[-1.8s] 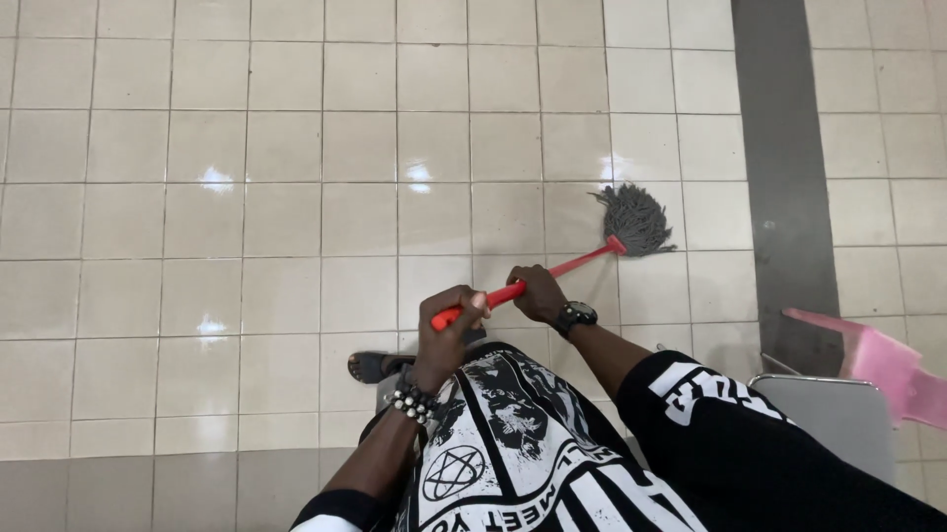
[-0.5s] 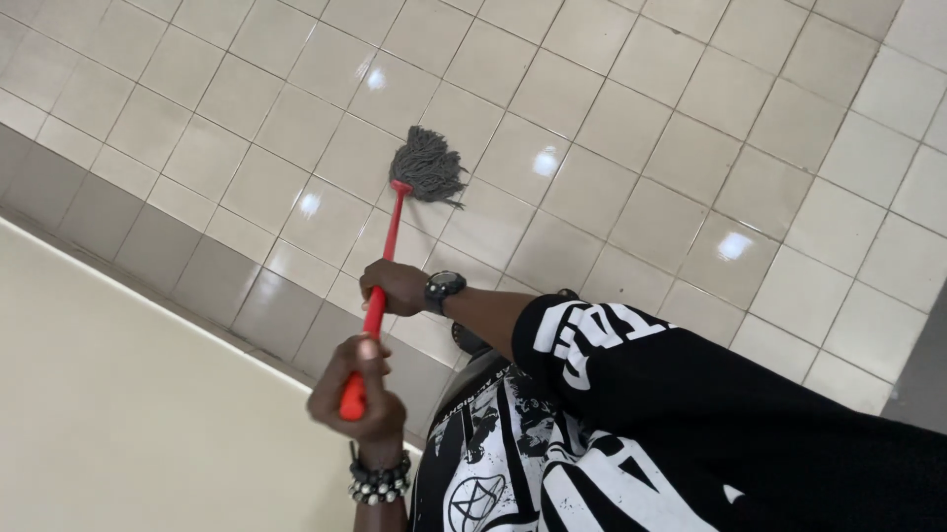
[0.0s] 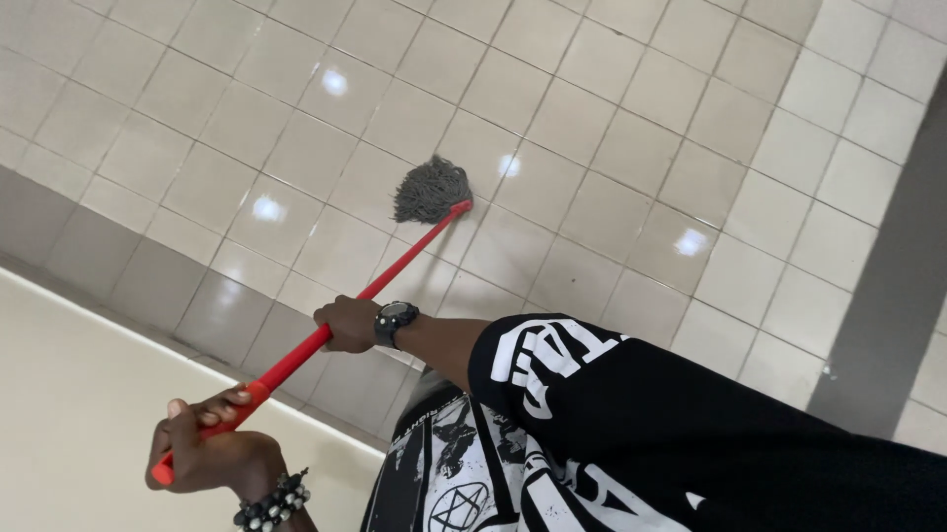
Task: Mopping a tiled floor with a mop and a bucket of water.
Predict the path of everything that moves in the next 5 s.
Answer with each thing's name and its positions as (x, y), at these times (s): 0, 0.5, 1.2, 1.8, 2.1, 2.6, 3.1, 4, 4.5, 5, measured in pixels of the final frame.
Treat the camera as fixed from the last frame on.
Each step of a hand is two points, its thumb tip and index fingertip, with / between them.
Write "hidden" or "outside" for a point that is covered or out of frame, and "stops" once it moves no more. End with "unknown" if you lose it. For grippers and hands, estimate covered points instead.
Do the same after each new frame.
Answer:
red-handled mop with grey string head: (402, 262) (583, 316) (602, 352) (330, 309) (269, 312) (358, 353) (541, 411) (420, 375) (245, 352) (301, 339)
left hand: (175, 406)/(205, 433) (420, 357)/(433, 373) (511, 391)/(503, 430) (308, 437)/(290, 471) (252, 428)/(260, 441) (236, 509)/outside (381, 504)/outside (273, 422)/(277, 476) (365, 401)/(349, 417) (441, 334)/(415, 348)
right hand: (322, 349)/(328, 334) (496, 345)/(501, 334) (516, 358)/(526, 359) (315, 356)/(326, 351) (281, 373)/(292, 362) (319, 404)/(334, 387) (449, 426)/(469, 421) (382, 377)/(389, 378) (301, 361)/(299, 353) (392, 326)/(362, 312)

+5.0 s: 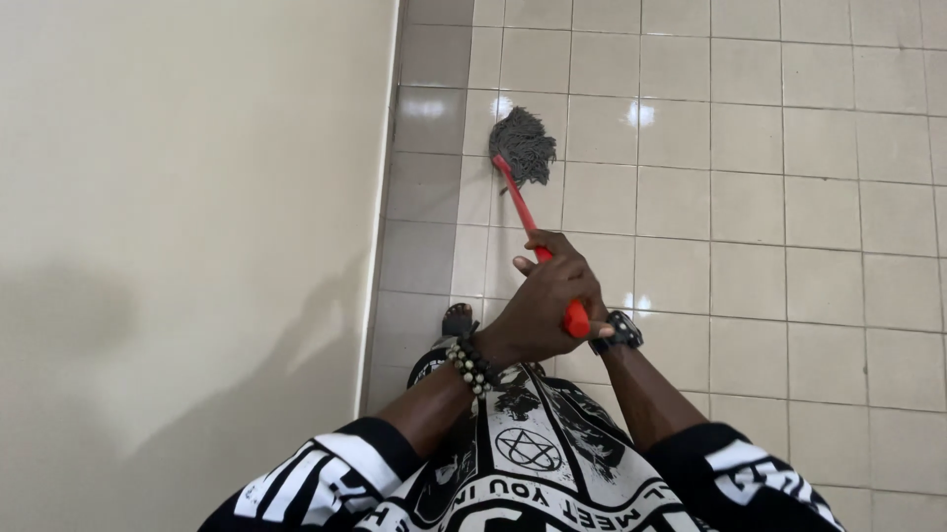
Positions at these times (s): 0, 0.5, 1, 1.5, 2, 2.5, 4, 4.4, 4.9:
red-handled mop with grey string head: (524, 213) (584, 271) (577, 279) (484, 263) (456, 279) (472, 378) (568, 369) (558, 397) (481, 420)
left hand: (611, 337)/(587, 319) (631, 342)/(636, 326) (636, 349)/(627, 337) (557, 305)/(541, 296) (528, 273)/(513, 281) (542, 341)/(531, 341) (626, 415)/(628, 408) (630, 458)/(624, 444) (529, 418)/(525, 416)
right hand: (543, 279)/(544, 249) (658, 404)/(664, 387) (773, 411)/(740, 432) (654, 316)/(629, 317) (587, 269)/(572, 288) (621, 297)/(641, 332) outside outside (638, 529)/outside

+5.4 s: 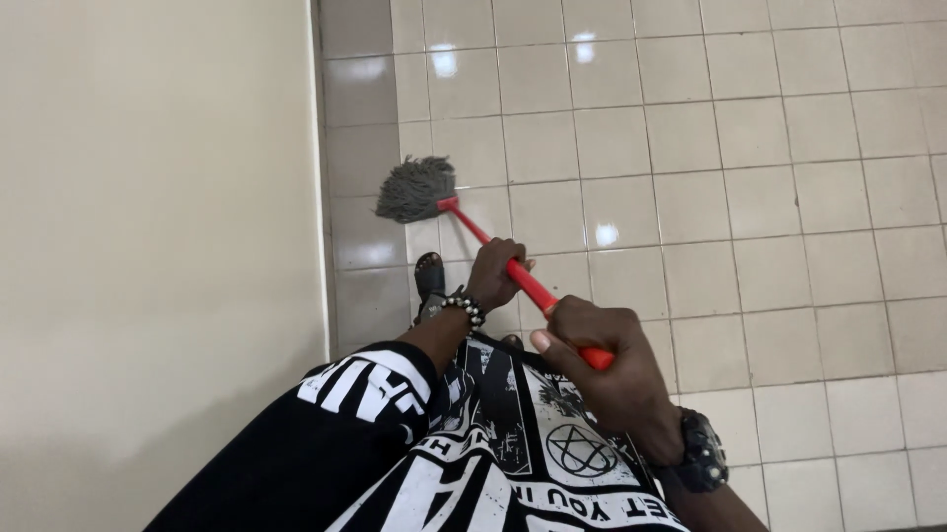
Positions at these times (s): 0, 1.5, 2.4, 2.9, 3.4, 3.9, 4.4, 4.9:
red-handled mop with grey string head: (482, 236) (363, 368) (585, 447) (562, 433) (424, 429) (404, 474) (578, 480) (628, 422)
left hand: (532, 261)/(517, 265) (433, 369)/(429, 365) (658, 492)/(648, 478) (632, 492)/(629, 481) (500, 404)/(495, 398) (472, 420)/(461, 423) (630, 443)/(617, 433) (747, 480)/(727, 465)
right hand: (537, 336)/(579, 354) (476, 459)/(486, 494) outside outside (616, 465)/(612, 498) outside outside (931, 375)/(910, 371)

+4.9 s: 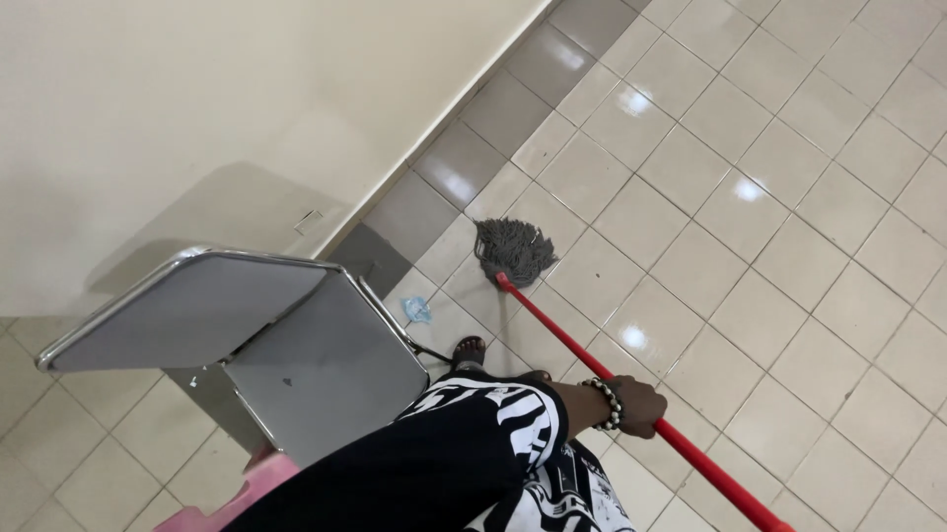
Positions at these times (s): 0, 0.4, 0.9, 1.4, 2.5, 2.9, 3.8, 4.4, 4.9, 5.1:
red-handled mop with grey string head: (584, 358) (530, 298) (451, 213) (432, 308) (641, 441) (628, 462) (593, 451) (409, 342) (409, 368) (442, 388)
left hand: (656, 438)/(646, 424) (560, 347)/(561, 336) (507, 245)/(503, 237) (485, 319)/(481, 315) (637, 412)/(636, 401) (608, 431)/(605, 417) outside/(648, 525) (459, 331)/(457, 326) (474, 376)/(448, 339) (505, 394)/(481, 356)

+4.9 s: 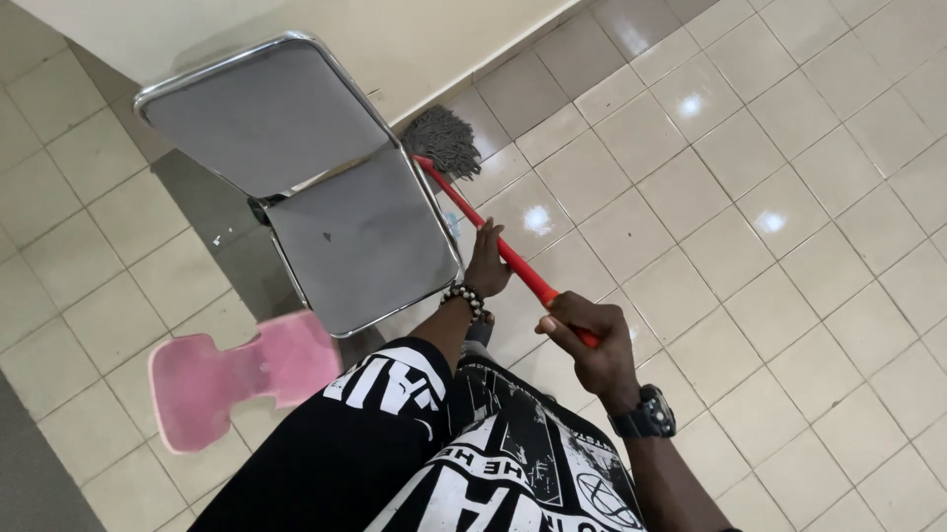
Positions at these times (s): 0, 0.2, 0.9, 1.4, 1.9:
red-handled mop with grey string head: (478, 220) (507, 243) (663, 440) (609, 472) (474, 515)
left hand: (516, 269)/(500, 228) (543, 290)/(531, 247) (690, 471)/(681, 454) (640, 477)/(634, 469) (510, 501)/(494, 496)
right hand: (543, 323)/(543, 331) (573, 367)/(573, 372) outside outside outside

